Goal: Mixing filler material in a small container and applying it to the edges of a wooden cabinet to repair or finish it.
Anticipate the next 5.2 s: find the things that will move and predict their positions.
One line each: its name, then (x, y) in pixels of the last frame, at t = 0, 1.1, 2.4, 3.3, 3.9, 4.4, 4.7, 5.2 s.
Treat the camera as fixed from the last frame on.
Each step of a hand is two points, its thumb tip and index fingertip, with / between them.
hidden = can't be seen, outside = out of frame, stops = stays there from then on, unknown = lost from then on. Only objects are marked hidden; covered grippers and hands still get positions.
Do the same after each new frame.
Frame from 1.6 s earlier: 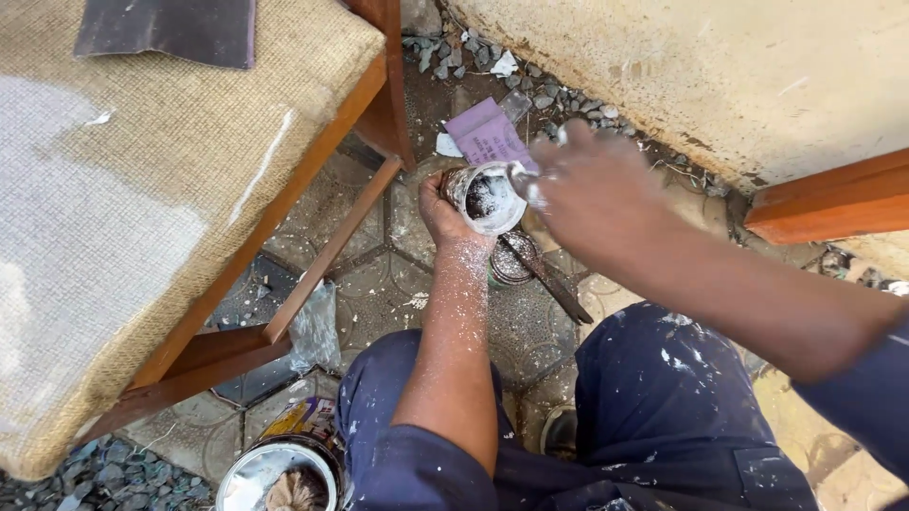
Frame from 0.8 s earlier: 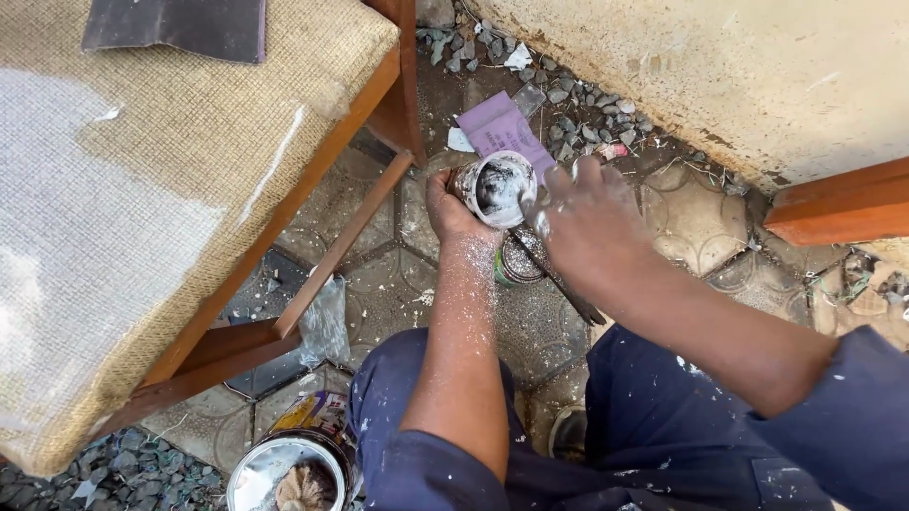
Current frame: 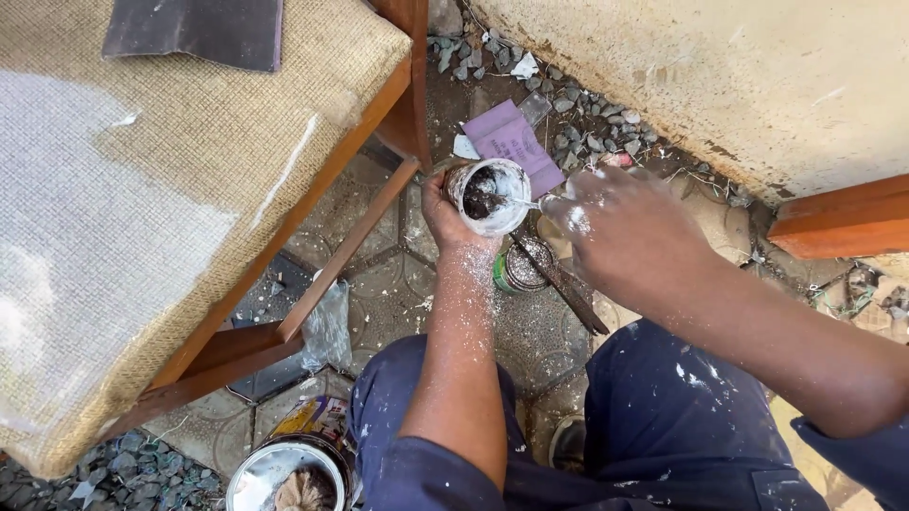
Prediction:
small plastic filler cup: (489, 196) (492, 205) (492, 197) (512, 199) (498, 201) (500, 198) (534, 206) (534, 212)
metal spoon: (531, 204) (504, 222) (518, 204) (549, 195) (534, 222) (510, 218) (538, 234) (579, 215)
left hand: (443, 172)/(458, 167) (445, 175)/(464, 171) (447, 168)/(461, 172) (468, 163)/(486, 167) (449, 167)/(463, 170) (450, 168)/(471, 165) (494, 182)/(511, 185) (494, 196)/(512, 198)
right hand: (570, 254)/(543, 207) (551, 237)/(523, 246) (533, 231)/(526, 224) (576, 233)/(558, 224) (565, 237)/(549, 241) (546, 226)/(538, 220) (548, 255)/(548, 246) (576, 205)/(564, 199)

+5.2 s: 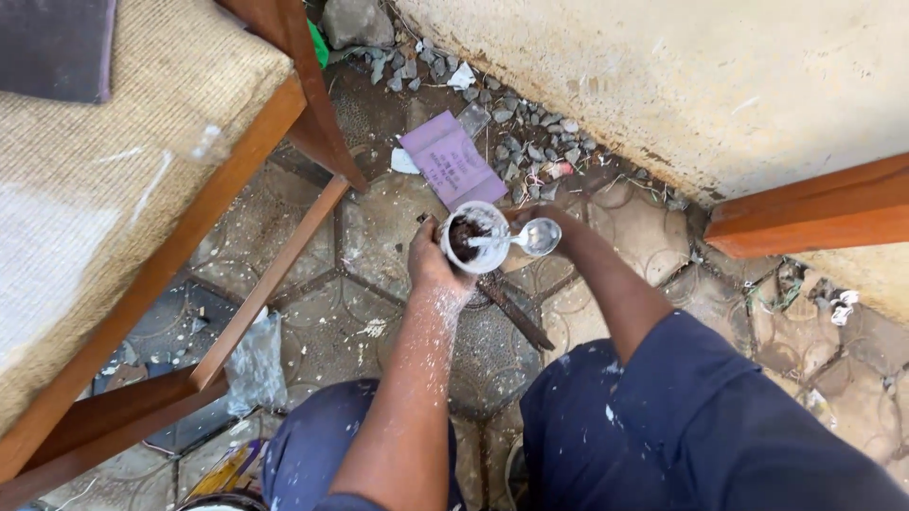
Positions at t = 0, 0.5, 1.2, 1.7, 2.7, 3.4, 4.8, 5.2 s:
small plastic filler cup: (474, 237) (452, 239) (447, 241) (455, 243) hidden hidden hidden hidden
metal spoon: (520, 238) (498, 236) (491, 238) (495, 239) hidden hidden hidden hidden
left hand: (431, 223)/(450, 223) (408, 223)/(425, 228) (397, 227)/(419, 228) (410, 236)/(430, 238) unknown
right hand: (521, 223)/(510, 217) (503, 230)/(500, 220) (502, 224)/(499, 225) (557, 201)/(550, 204) unknown

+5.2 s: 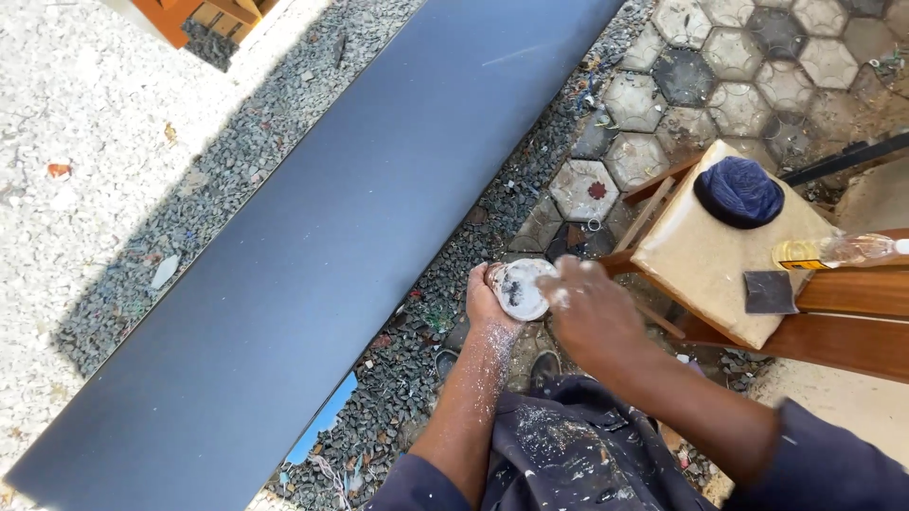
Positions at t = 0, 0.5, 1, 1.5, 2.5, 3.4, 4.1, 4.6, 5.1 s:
small plastic filler cup: (523, 288) (594, 236) (667, 168) (670, 71) outside outside outside outside outside
metal spoon: (544, 285) (620, 241) (713, 163) (740, 32) outside outside outside outside outside
left hand: (492, 264)/(510, 266) (563, 207)/(577, 205) (644, 140)/(655, 141) (649, 42)/(664, 43) outside outside outside outside outside
right hand: (568, 298)/(547, 300) (634, 263)/(629, 269) (737, 181)/(710, 182) (763, 40)/(731, 54) outside outside outside outside outside

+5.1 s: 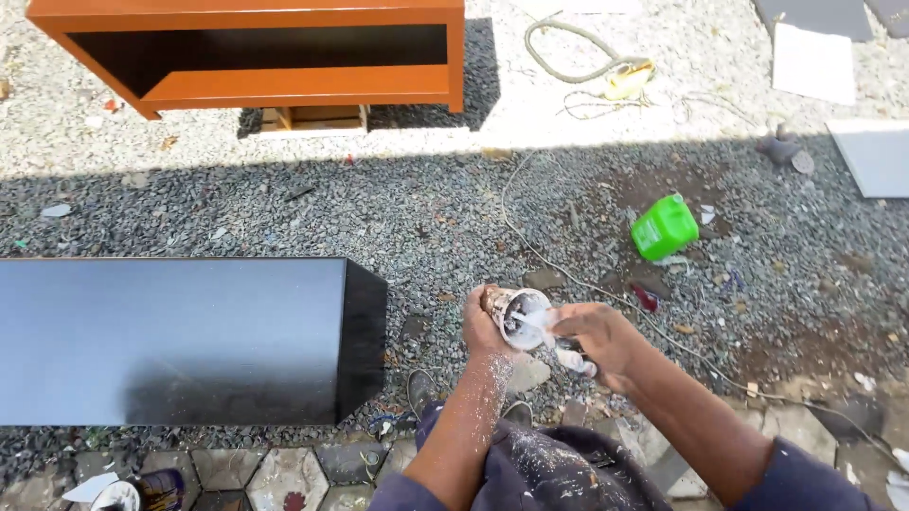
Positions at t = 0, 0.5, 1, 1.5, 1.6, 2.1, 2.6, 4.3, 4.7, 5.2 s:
small plastic filler cup: (520, 317) (473, 290) (429, 260) (433, 260) (435, 260) (420, 243) (427, 250) (405, 247) (417, 238) (395, 245)
metal spoon: (544, 328) (496, 284) (437, 245) (433, 266) (437, 248) (409, 230) (425, 257) (392, 246) (394, 230) (384, 249)
left hand: (486, 286)/(501, 287) (442, 265)/(451, 269) (403, 233)/(417, 235) (400, 232)/(414, 231) (401, 230)/(416, 228) (390, 215)/(405, 214) (395, 217)/(411, 213) (381, 217)/(393, 218) (396, 214)/(402, 218) (370, 218)/(378, 220)
right hand: (555, 338)/(551, 335) (536, 294)/(510, 294) (449, 278)/(450, 272) (444, 274)/(447, 267) (443, 279)/(439, 268) (437, 261)/(426, 251) (435, 281)/(440, 292) (397, 251)/(394, 254) (405, 258)/(400, 257) (413, 258)/(400, 262)

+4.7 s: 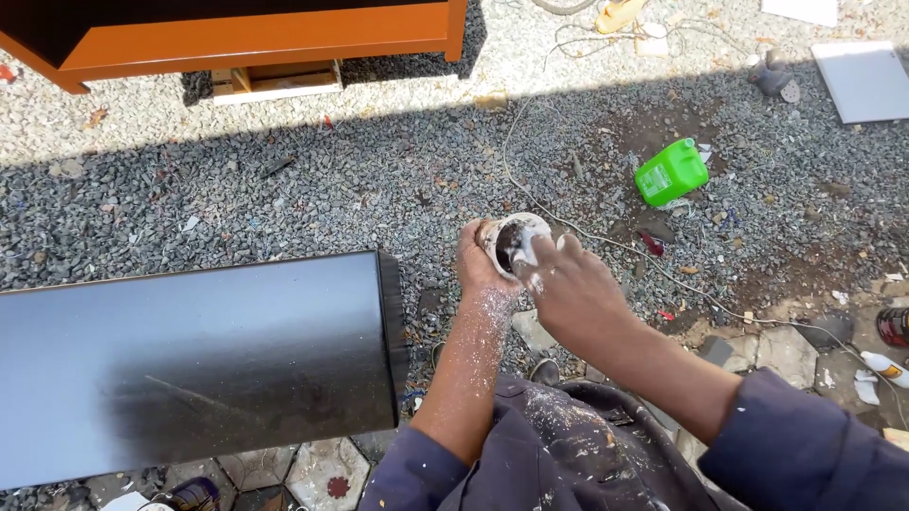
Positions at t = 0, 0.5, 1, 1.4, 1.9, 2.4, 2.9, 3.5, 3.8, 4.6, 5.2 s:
small plastic filler cup: (514, 244) (496, 257) (485, 258) (503, 249) (480, 256) (483, 261) (475, 250) (482, 247) (495, 253) (488, 247) (479, 212)
metal spoon: (521, 251) (526, 279) (513, 287) (520, 252) (508, 285) (510, 284) (501, 275) (486, 250) (513, 247) (492, 245) (479, 208)
left hand: (485, 219)/(493, 222) (461, 228)/(472, 230) (446, 224)/(463, 221) (472, 222)/(484, 222) (447, 227)/(458, 227) (441, 229)/(455, 227) (442, 221)/(453, 223) (447, 221)/(456, 222) (455, 221)/(468, 221) (457, 225)/(471, 223) (440, 193)/(455, 194)
right hand: (550, 287)/(527, 279) (576, 292)/(542, 291) (523, 286)/(512, 287) (548, 276)/(531, 276) (565, 306)/(542, 307) (519, 282)/(510, 276) (546, 294)/(529, 294) (541, 265)/(510, 266) (555, 267)/(534, 273) (499, 260)/(504, 263) (479, 215)/(480, 222)

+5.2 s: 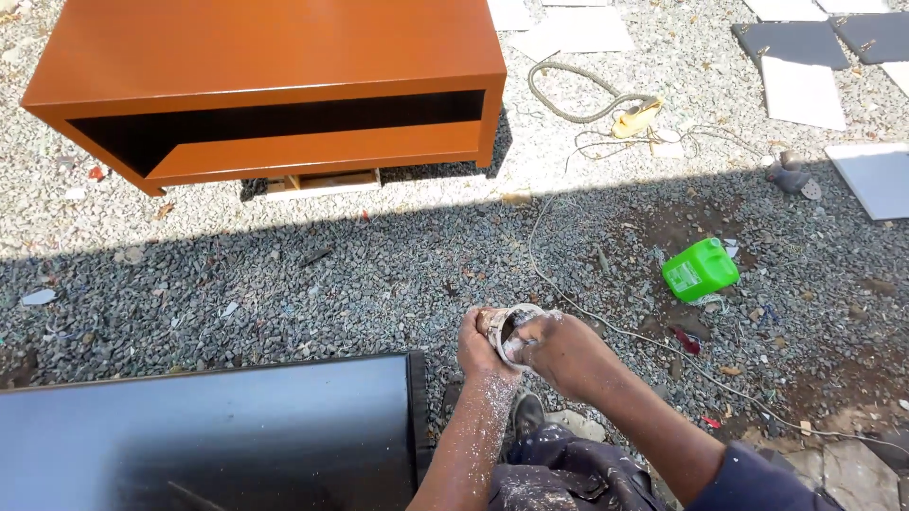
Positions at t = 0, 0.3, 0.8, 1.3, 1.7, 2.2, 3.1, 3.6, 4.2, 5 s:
small plastic filler cup: (514, 334) (504, 285) (499, 191) (461, 163) (431, 138) (444, 141) (442, 115) stops
metal spoon: (517, 341) (517, 280) (533, 204) (463, 192) (415, 154) (438, 159) (437, 131) (429, 133) stops
left hand: (476, 314)/(491, 314) (476, 261)/(491, 265) (480, 168)/(501, 176) (460, 135)/(476, 150) (446, 110)/(447, 133) (451, 126)/(457, 132) (447, 105)/(453, 115) (438, 108)/(448, 119) stops
right hand: (517, 350)/(517, 354) (521, 295)/(524, 299) (531, 141)/(533, 142) (504, 100)/(502, 114) (458, 112)/(458, 127) (484, 142)/(484, 147) (482, 102)/(492, 100) (485, 94)/(491, 92) (477, 98)/(481, 99) (485, 90)/(494, 84)

